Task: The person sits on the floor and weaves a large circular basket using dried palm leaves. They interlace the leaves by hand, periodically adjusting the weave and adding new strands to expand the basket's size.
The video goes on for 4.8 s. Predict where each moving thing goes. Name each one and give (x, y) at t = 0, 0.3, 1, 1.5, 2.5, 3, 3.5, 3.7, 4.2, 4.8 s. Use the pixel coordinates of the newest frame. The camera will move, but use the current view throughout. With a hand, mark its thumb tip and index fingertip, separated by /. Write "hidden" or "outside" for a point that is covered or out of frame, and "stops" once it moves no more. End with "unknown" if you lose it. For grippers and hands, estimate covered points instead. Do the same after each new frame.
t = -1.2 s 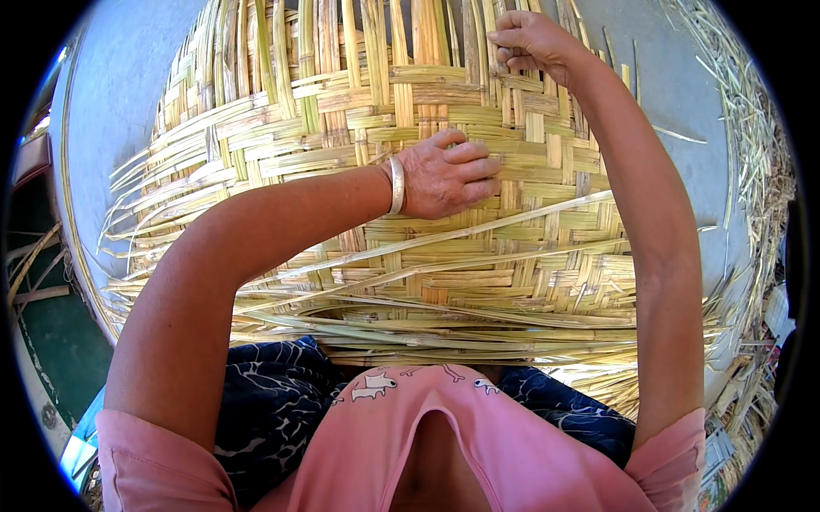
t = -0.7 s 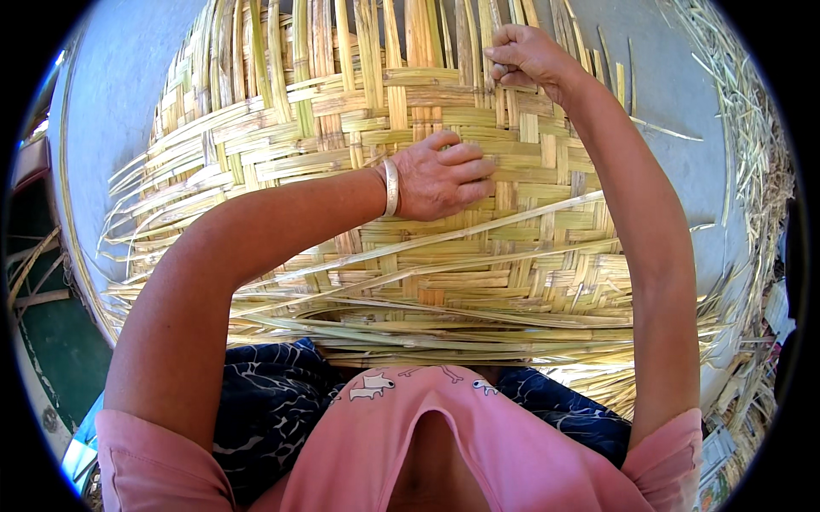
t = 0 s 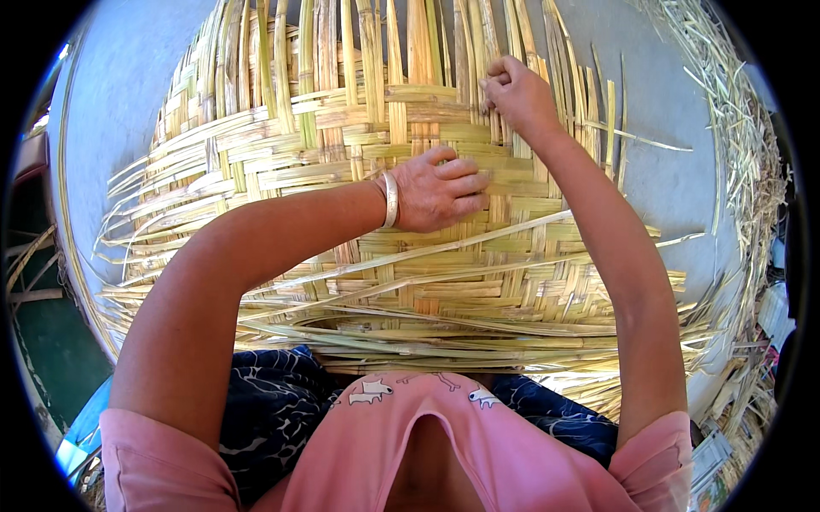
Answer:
long pale green palm leaf strip: (445, 38) (445, 38) (445, 38) (445, 38) (472, 12) outside hidden hidden hidden outside
left hand: (460, 208)/(481, 198) (459, 210)/(480, 198) (477, 171)/(487, 149) (472, 125)/(489, 104) (475, 17)/(471, 18) outside outside outside outside outside
right hand: (484, 80)/(493, 79) (508, 126)/(518, 130) (499, 130)/(513, 130) (495, 129)/(515, 130) (487, 129)/(516, 134) (487, 129)/(514, 135) outside outside outside (382, 43)/(377, 61)

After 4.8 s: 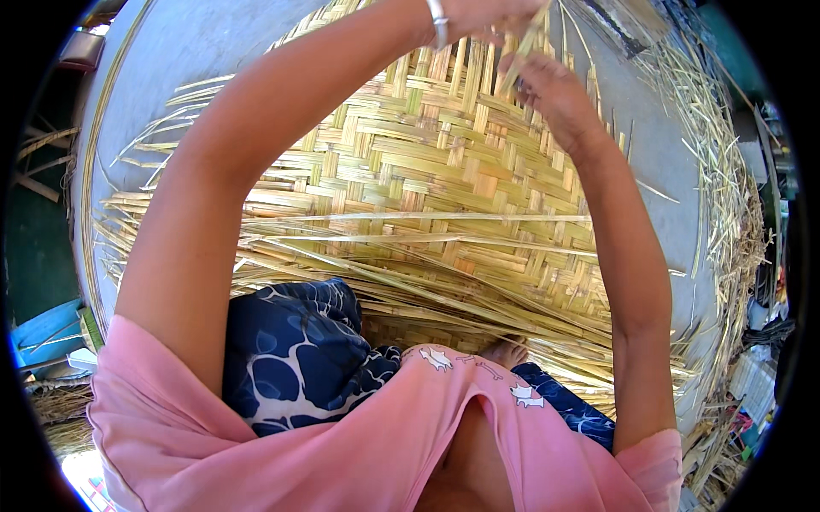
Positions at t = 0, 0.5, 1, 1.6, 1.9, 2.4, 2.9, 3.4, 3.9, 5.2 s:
long pale green palm leaf strip: (533, 31) (467, 23) (489, 44) (492, 52) (487, 49) (488, 49) (490, 50) (486, 47) (480, 49) (460, 58)
left hand: (546, 16)/(543, 35) (466, 29)/(448, 26) (456, 85)/(451, 79) (459, 80)/(446, 71) (462, 66)/(456, 60) (471, 75)/(469, 71) (473, 72)/(474, 71) (471, 66)/(470, 64) (468, 71)/(467, 70) (454, 72)/(450, 71)
right hand: (522, 58)/(511, 67) (460, 75)/(475, 80) (464, 92)/(470, 93) (463, 90)/(465, 90) (460, 93)/(463, 92) (460, 88)/(465, 91) (460, 83)/(465, 87) (456, 75)/(461, 83) (454, 82)/(461, 89) (445, 91)/(456, 93)

